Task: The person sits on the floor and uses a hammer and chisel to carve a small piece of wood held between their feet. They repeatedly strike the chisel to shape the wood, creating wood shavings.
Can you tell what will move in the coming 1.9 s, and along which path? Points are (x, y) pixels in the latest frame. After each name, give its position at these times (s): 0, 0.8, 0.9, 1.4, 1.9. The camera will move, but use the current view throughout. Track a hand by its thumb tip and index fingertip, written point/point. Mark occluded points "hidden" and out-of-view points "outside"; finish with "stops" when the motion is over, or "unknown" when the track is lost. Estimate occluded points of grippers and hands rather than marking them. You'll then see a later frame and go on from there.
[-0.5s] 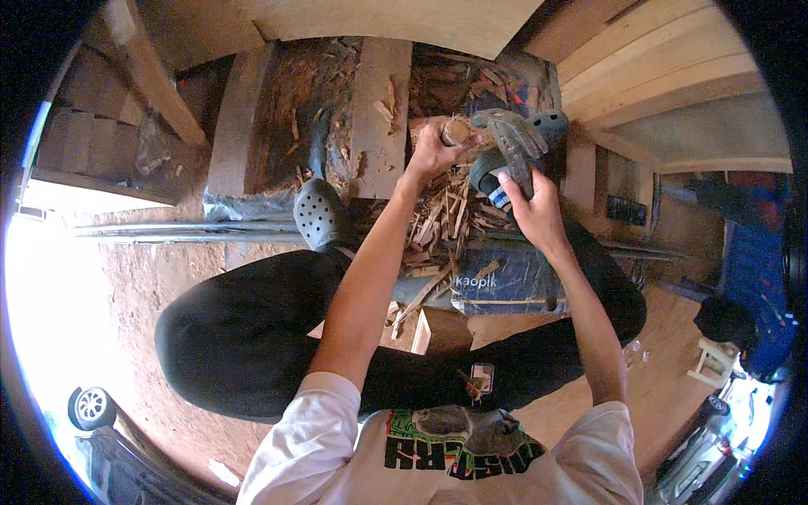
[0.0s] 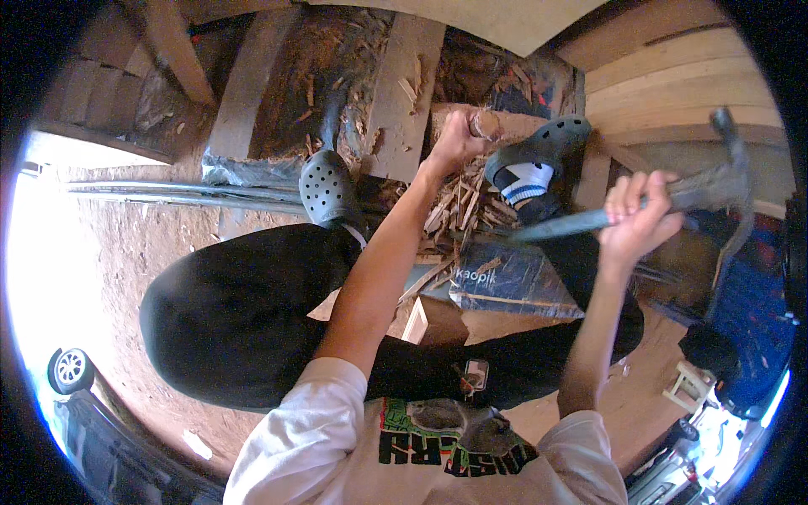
metal claw hammer: (675, 196) (535, 168) (561, 169) (530, 171) (548, 191)
right hand: (655, 176)/(640, 184) (518, 170)/(529, 170) (543, 171)/(547, 172) (508, 168)/(519, 172) (557, 180)/(539, 190)

